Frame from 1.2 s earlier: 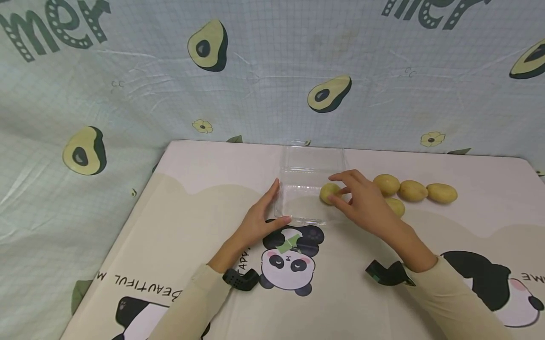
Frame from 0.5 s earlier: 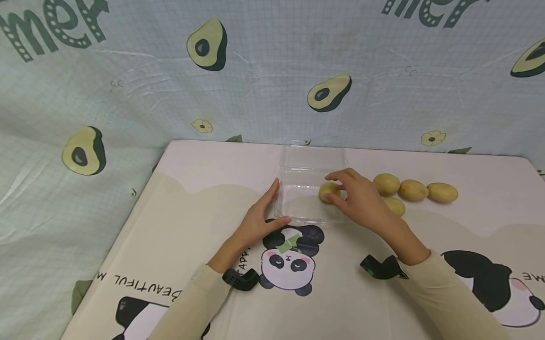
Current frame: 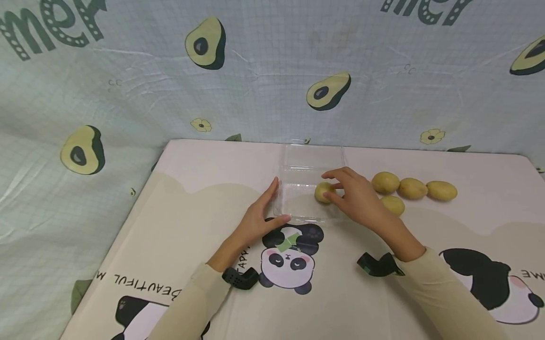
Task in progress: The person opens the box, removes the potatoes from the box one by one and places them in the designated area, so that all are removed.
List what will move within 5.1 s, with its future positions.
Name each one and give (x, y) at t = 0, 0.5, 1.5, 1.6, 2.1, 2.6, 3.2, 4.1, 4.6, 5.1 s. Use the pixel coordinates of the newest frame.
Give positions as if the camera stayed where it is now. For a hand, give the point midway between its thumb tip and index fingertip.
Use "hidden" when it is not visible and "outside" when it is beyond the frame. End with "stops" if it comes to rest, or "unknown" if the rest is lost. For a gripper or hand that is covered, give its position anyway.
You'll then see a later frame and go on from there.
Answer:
yellow potato: (325, 193) (322, 194) (320, 197) (319, 197) (317, 196) (316, 194) (321, 186) (337, 187) (354, 187) (374, 185)
right hand: (320, 187) (316, 186) (314, 195) (313, 196) (309, 197) (308, 195) (313, 188) (330, 189) (347, 189) (368, 188)

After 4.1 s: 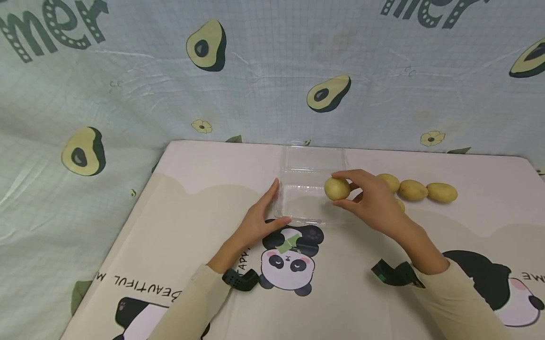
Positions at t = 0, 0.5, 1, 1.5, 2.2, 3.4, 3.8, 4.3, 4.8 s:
yellow potato: (337, 189) (354, 189) (374, 187) (389, 188) (402, 193) (414, 199) (416, 201) (419, 205) (418, 209)
right hand: (330, 191) (347, 191) (368, 190) (384, 192) (397, 194) (409, 200) (411, 202) (414, 207) (413, 210)

